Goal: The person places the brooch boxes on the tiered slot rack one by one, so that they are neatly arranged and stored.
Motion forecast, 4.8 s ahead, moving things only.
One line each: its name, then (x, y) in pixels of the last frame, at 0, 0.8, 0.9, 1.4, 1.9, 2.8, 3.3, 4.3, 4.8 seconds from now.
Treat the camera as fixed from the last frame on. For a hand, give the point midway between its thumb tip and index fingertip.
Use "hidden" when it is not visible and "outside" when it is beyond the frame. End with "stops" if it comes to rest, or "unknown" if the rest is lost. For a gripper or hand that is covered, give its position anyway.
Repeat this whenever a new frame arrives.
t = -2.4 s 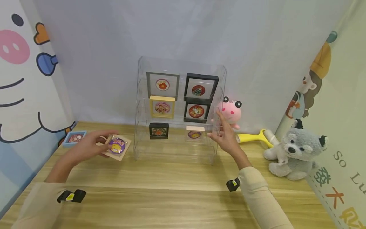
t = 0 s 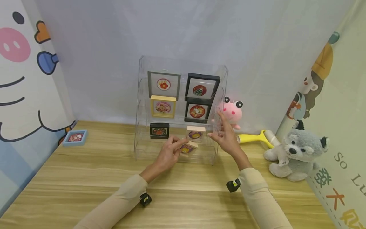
light blue brooch box with red badge: (75, 137) (75, 137) (75, 137) (75, 137) (75, 137) (75, 137) (75, 137) (76, 136) (85, 138)
left hand: (182, 143) (181, 146) (182, 146) (186, 147) (184, 145) (152, 135) (104, 126) (85, 135) (89, 137)

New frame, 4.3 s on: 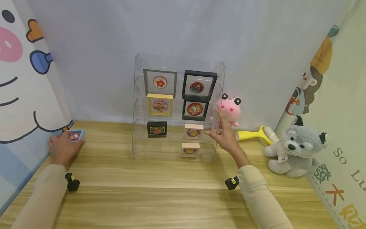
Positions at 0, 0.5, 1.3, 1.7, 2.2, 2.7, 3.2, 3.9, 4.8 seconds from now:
light blue brooch box with red badge: (73, 136) (82, 138) (86, 138) (86, 139) (86, 139) (88, 138) (111, 139) (153, 144) (160, 148)
left hand: (83, 135) (87, 137) (88, 137) (88, 139) (89, 139) (89, 138) (111, 139) (151, 144) (158, 145)

